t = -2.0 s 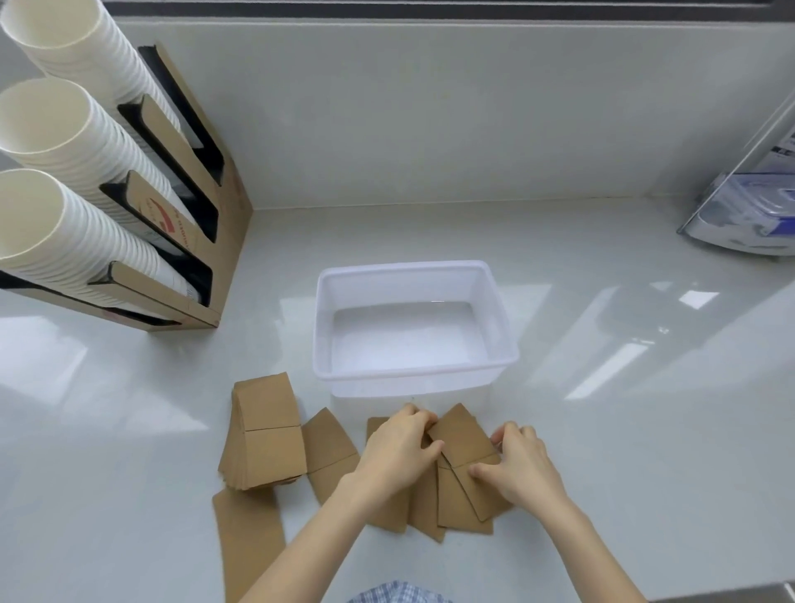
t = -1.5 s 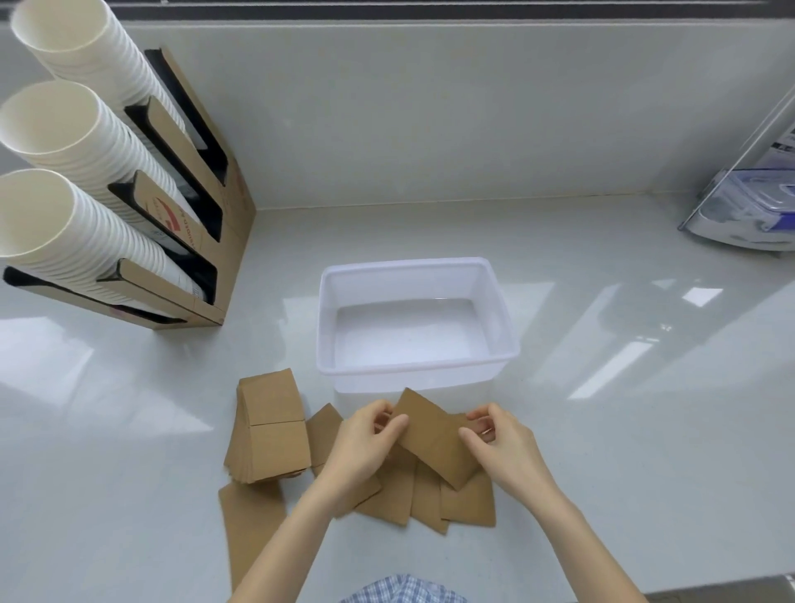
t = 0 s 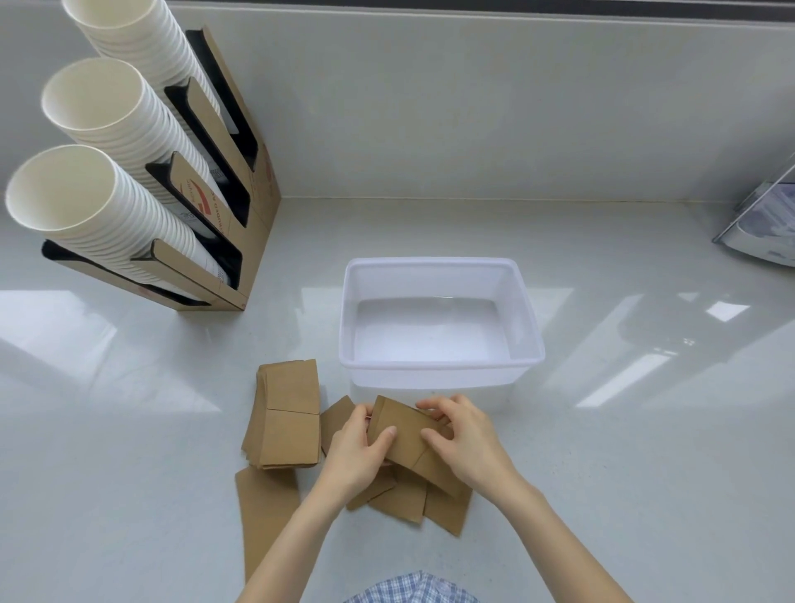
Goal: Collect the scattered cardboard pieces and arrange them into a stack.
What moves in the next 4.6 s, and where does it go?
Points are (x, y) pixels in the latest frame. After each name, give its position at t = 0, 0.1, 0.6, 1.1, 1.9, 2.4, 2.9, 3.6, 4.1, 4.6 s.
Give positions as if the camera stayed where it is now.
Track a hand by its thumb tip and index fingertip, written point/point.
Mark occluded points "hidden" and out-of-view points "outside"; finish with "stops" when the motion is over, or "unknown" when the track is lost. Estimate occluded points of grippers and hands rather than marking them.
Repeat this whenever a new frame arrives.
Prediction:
small bunch of brown cardboard sleeves: (415, 443) (410, 441) (404, 433) (402, 433) (408, 438) (392, 439) (362, 435) (376, 432) (383, 420) (386, 434)
brown cardboard sleeve: (448, 502) (448, 502) (455, 475) (499, 435) (432, 457) hidden hidden hidden hidden hidden
brown cardboard sleeve: (404, 496) (404, 496) (404, 496) (404, 496) (404, 496) (404, 496) (402, 470) (487, 434) (425, 445) (400, 442)
left hand: (393, 421)/(388, 412) (384, 416)/(383, 410) (375, 412)/(374, 405) (372, 412)/(373, 408) (407, 424)/(403, 417) (371, 413)/(370, 402) (336, 408)/(334, 392) (352, 405)/(354, 396) (368, 403)/(376, 400) (368, 408)/(365, 398)
right hand: (422, 417)/(412, 394) (435, 413)/(427, 391) (457, 457)/(481, 422) (507, 403)/(512, 381) (414, 409)/(412, 400) (442, 403)/(433, 392) (416, 430)/(426, 403) (487, 385)/(463, 368) (406, 393)/(396, 388) (386, 381)/(378, 378)

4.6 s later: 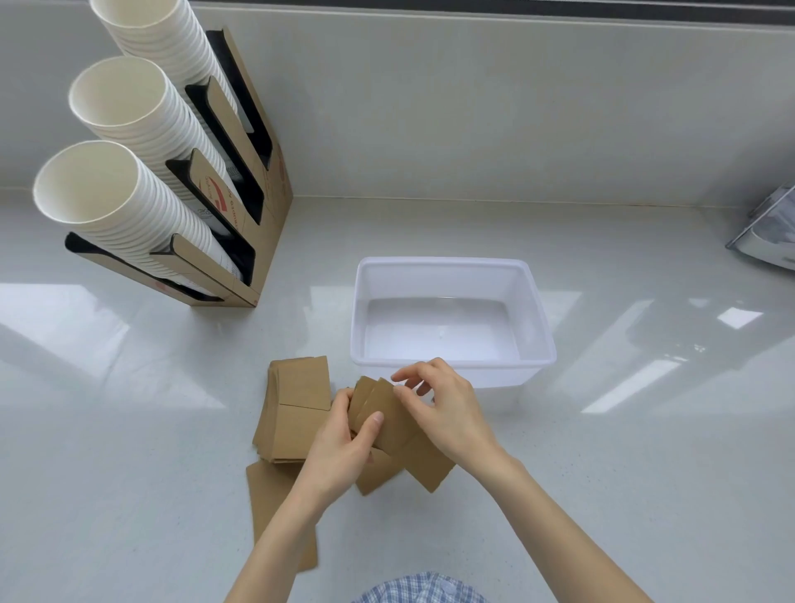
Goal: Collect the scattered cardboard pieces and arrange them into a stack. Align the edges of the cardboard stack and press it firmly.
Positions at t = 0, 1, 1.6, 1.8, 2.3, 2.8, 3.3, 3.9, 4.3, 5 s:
small bunch of brown cardboard sleeves: (397, 431) (310, 407) (322, 401) (333, 400) (402, 407) (424, 411) (424, 428) (428, 427) (433, 412) (422, 412)
brown cardboard sleeve: (376, 471) (366, 449) (455, 419) (453, 411) (403, 408) hidden hidden hidden hidden hidden
left hand: (379, 405)/(377, 396) (274, 394)/(274, 383) (286, 386)/(287, 375) (299, 385)/(302, 374) (352, 392)/(368, 381) (395, 410)/(395, 393) (397, 443)/(386, 390) (397, 434)/(392, 414) (366, 412)/(373, 389) (274, 478)/(250, 448)
right hand: (397, 379)/(389, 376) (369, 455)/(393, 419) (484, 403)/(473, 393) (485, 396)/(477, 387) (428, 399)/(438, 384) (448, 405)/(462, 366) (455, 440)/(451, 393) (458, 435)/(455, 403) (464, 422)/(463, 401) (453, 421)/(453, 399)

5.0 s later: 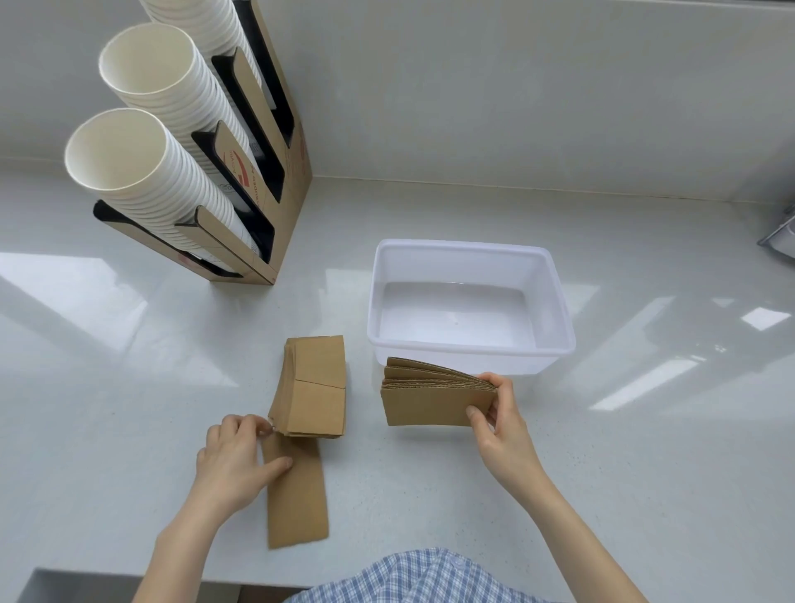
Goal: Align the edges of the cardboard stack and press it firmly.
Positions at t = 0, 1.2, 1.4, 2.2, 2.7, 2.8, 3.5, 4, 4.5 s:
small bunch of brown cardboard sleeves: (437, 394) (441, 394) (444, 395) (459, 396) (446, 410) (446, 412) (443, 407) (444, 400) (367, 384)
brown cardboard sleeve: (297, 490) (336, 483) (375, 445) (455, 412) hidden hidden hidden hidden hidden
left hand: (289, 451)/(266, 421) (316, 452)/(312, 453) (345, 430)/(342, 422) (419, 397)/(406, 375) (421, 422)/(403, 379) (421, 424)/(398, 375) (407, 410)/(393, 371) (411, 395)/(418, 383) (342, 349)/(348, 335)
right hand: (468, 405)/(469, 382) (470, 406)/(474, 381) (472, 407)/(475, 382) (485, 414)/(495, 370) (471, 429)/(478, 387) (473, 430)/(476, 386) (469, 422)/(463, 387) (465, 416)/(464, 391) (384, 389)/(379, 385)

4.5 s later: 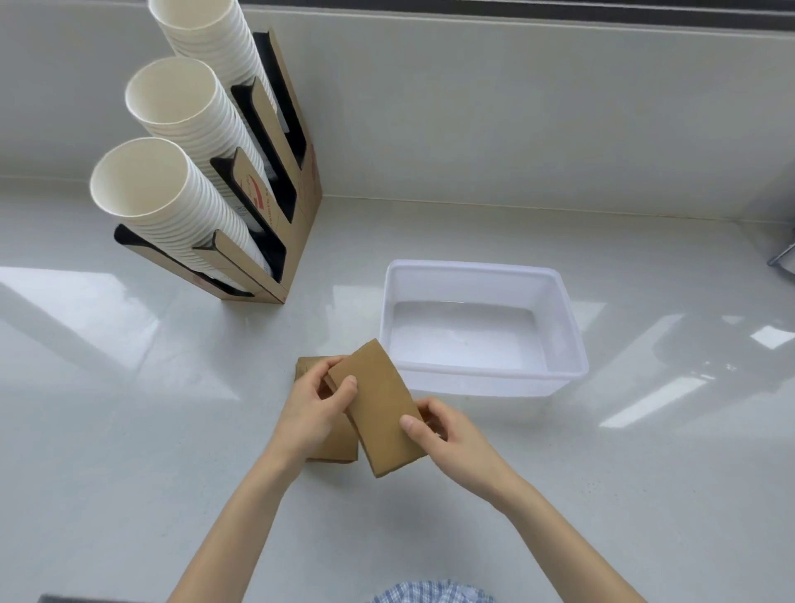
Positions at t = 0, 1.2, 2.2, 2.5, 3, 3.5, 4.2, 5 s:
small bunch of brown cardboard sleeves: (379, 407) (332, 406) hidden hidden hidden hidden hidden hidden
thick stack of brown cardboard sleeves: (327, 412) (320, 408) (316, 426) (315, 433) (311, 405) (375, 399) (457, 430) (459, 431)
left hand: (355, 371)/(361, 357) (329, 364)/(289, 364) (323, 388)/(293, 371) (309, 392)/(281, 385) (284, 373)/(250, 376) (356, 412)/(322, 358) (431, 467)/(397, 386) (444, 465)/(399, 374)
right hand: (397, 412)/(391, 408) (339, 400)/(356, 382) (335, 428)/(324, 409) (325, 423)/(328, 397) (326, 424)/(375, 383) (398, 432)/(408, 380) (477, 467)/(492, 394) (466, 467)/(502, 389)

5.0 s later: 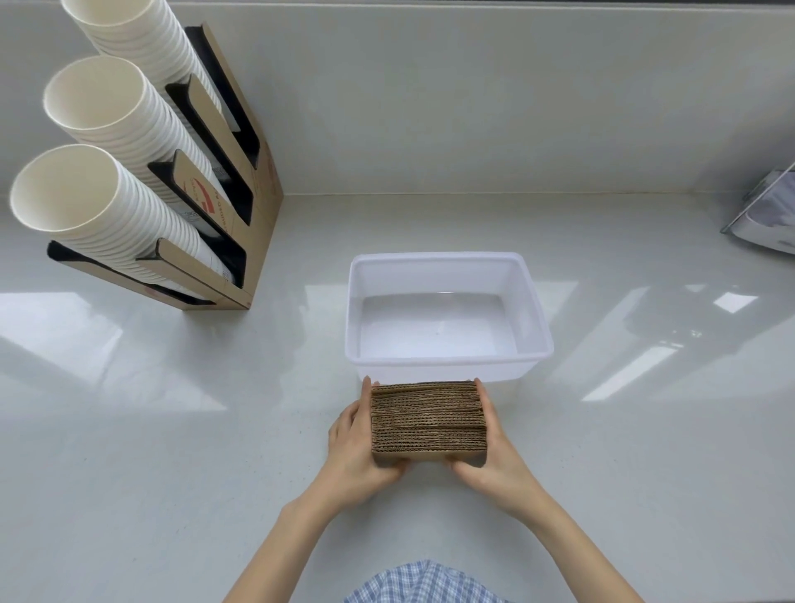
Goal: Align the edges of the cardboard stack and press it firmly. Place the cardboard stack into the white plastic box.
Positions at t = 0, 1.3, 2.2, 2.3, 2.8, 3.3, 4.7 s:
thick stack of brown cardboard sleeves: (429, 423) (430, 426) (414, 375) (411, 376) (409, 376) (418, 345) (379, 320)
left hand: (418, 458)/(369, 371) (398, 462)/(393, 394) (391, 374)/(382, 348) (387, 370)/(378, 347) (378, 353)/(387, 335) (399, 301)/(397, 304) (347, 297)/(350, 296)
right hand: (440, 458)/(472, 377) (454, 463)/(455, 394) (441, 388)/(447, 348) (433, 388)/(439, 352) (412, 354)/(403, 345) (418, 328)/(400, 340) (370, 298)/(389, 317)

